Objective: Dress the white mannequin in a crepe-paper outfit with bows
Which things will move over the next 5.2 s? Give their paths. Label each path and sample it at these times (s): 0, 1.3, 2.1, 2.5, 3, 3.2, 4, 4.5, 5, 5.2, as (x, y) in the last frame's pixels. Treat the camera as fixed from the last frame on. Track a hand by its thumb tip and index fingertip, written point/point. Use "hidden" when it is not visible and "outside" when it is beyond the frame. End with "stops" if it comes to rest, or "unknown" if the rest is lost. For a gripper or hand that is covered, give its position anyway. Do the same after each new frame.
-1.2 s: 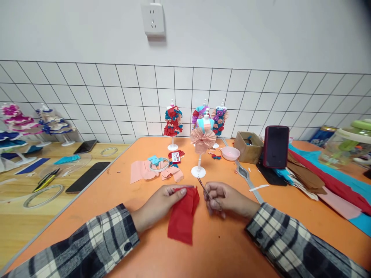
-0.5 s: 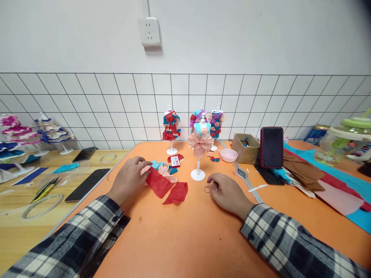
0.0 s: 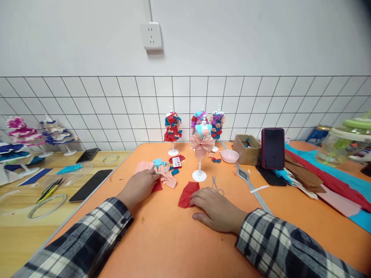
small red crepe paper piece: (188, 194) (191, 203) (194, 207) (194, 205) (194, 199) stops
left hand: (157, 180)/(160, 180) (188, 196)/(190, 197) (191, 199)/(190, 191) (189, 198)/(190, 188) (194, 216)/(196, 220) (192, 214)/(194, 219) (197, 219)/(194, 220) (193, 212)/(196, 218) (194, 213)/(196, 218) (193, 212)/(197, 215)
right hand: (194, 216)/(191, 208) (202, 220)/(195, 222) (201, 204)/(197, 195) (200, 209)/(198, 200) (202, 217)/(201, 220) (200, 217)/(203, 219) (199, 212)/(202, 218) (199, 212)/(199, 215) stops

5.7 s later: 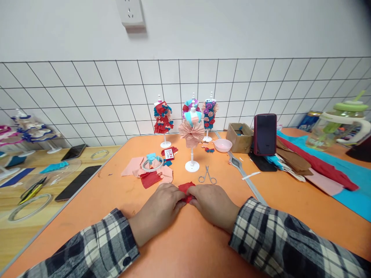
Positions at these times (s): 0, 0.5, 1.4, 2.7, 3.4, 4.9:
small red crepe paper piece: (187, 191) (187, 195) (188, 199) (188, 202) (196, 207) (204, 207)
left hand: (184, 201)/(187, 205) (184, 201)/(187, 203) (184, 200)/(186, 204) (184, 200)/(186, 205) (188, 205)/(192, 207) (197, 204)/(203, 211)
right hand: (191, 200)/(193, 201) (190, 200)/(192, 200) (192, 198)/(193, 201) (191, 200)/(191, 203) (249, 167)/(245, 170) (203, 197)/(199, 203)

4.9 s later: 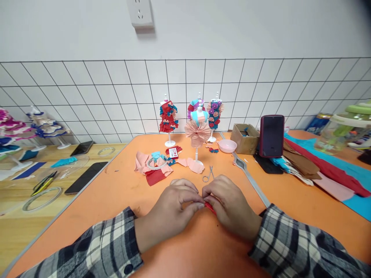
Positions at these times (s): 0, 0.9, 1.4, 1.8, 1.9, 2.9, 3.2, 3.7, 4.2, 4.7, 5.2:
small red crepe paper piece: (208, 206) (192, 188) (185, 183) (184, 183) (183, 184) (183, 179) (185, 179) (198, 187) (186, 224) (190, 212) (187, 209)
white double-sided tape strip: hidden (199, 185) (198, 183) (197, 185) (196, 185) (195, 181) (197, 181) (211, 176) (212, 175) (196, 187) (193, 188)
short white tape piece: hidden (250, 163) (246, 165) (248, 164) (247, 163) (239, 156) (256, 177) stops
left hand: (202, 203)/(207, 209) (188, 190)/(193, 187) (182, 183)/(191, 177) (180, 183)/(191, 177) (180, 184)/(192, 178) (181, 180)/(189, 174) (183, 180)/(191, 173) (195, 190)/(195, 191) (201, 206)/(203, 224) (195, 193)/(196, 202) (191, 193)/(194, 201)
right hand: (208, 196)/(203, 201) (246, 168)/(243, 166) (244, 173)/(249, 169) (246, 167)/(252, 168) unknown

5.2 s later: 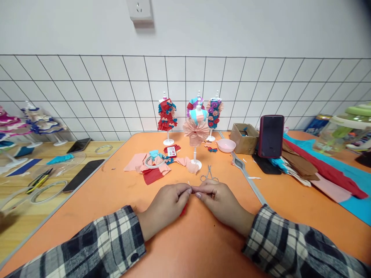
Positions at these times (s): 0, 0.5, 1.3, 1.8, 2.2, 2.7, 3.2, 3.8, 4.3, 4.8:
small red crepe paper piece: (184, 208) (186, 215) (186, 214) (186, 216) (185, 218) (184, 221) (185, 220) (187, 218) (186, 216) (184, 206)
white double-sided tape strip: (191, 188) (193, 191) (193, 190) (194, 190) (194, 196) (195, 199) (196, 197) (195, 193) (194, 194) (196, 199)
left hand: (189, 193)/(191, 200) (187, 202)/(189, 210) (192, 194)/(193, 206) (193, 196)/(196, 207) (190, 199)/(188, 213) (186, 203)/(185, 216) (187, 204)/(185, 215) (188, 202)/(189, 215) (190, 196)/(186, 214) (188, 205)/(185, 216)
right hand: (197, 193)/(189, 193) (199, 194)/(193, 194) (199, 193)/(192, 192) (200, 193)/(194, 194) (199, 197)/(193, 198) (198, 198)/(194, 200) (198, 197)/(198, 199) (201, 198)/(197, 198) (197, 194)/(193, 194) (200, 199)/(198, 200)

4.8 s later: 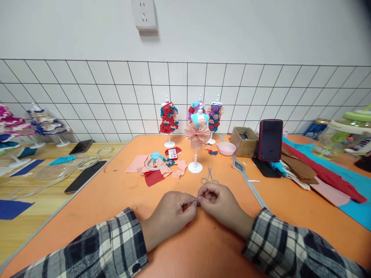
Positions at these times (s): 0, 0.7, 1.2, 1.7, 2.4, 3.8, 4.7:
small red crepe paper piece: (185, 208) (187, 218) (184, 207) (181, 201) (188, 207) (183, 206) (185, 196)
white double-sided tape strip: (197, 201) (201, 195) (203, 185) (204, 179) (246, 131) hidden hidden
left hand: (189, 207)/(186, 218) (193, 206)/(201, 214) (191, 189)/(196, 197) (186, 182)/(191, 189) (197, 187)/(202, 196) (193, 188)/(196, 198) (188, 178)/(193, 180)
right hand: (201, 201)/(199, 202) (204, 191)/(203, 193) (207, 183)/(209, 185) (212, 177)/(213, 179) (250, 131)/(250, 128) (200, 190)/(195, 184) (205, 190)/(210, 158)

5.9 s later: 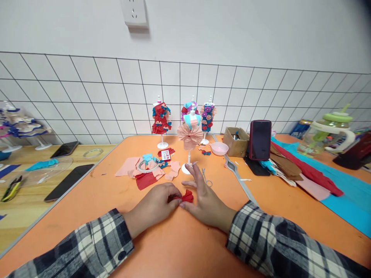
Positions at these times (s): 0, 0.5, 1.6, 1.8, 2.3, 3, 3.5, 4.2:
left hand: (180, 199)/(182, 202) (180, 199)/(181, 194) (178, 196)/(179, 200) (179, 205)/(178, 201) (185, 202)/(184, 204) stops
right hand: (185, 204)/(195, 165) (192, 198)/(191, 167) (195, 199)/(185, 170) (194, 199)/(188, 168) (193, 199)/(186, 169) stops

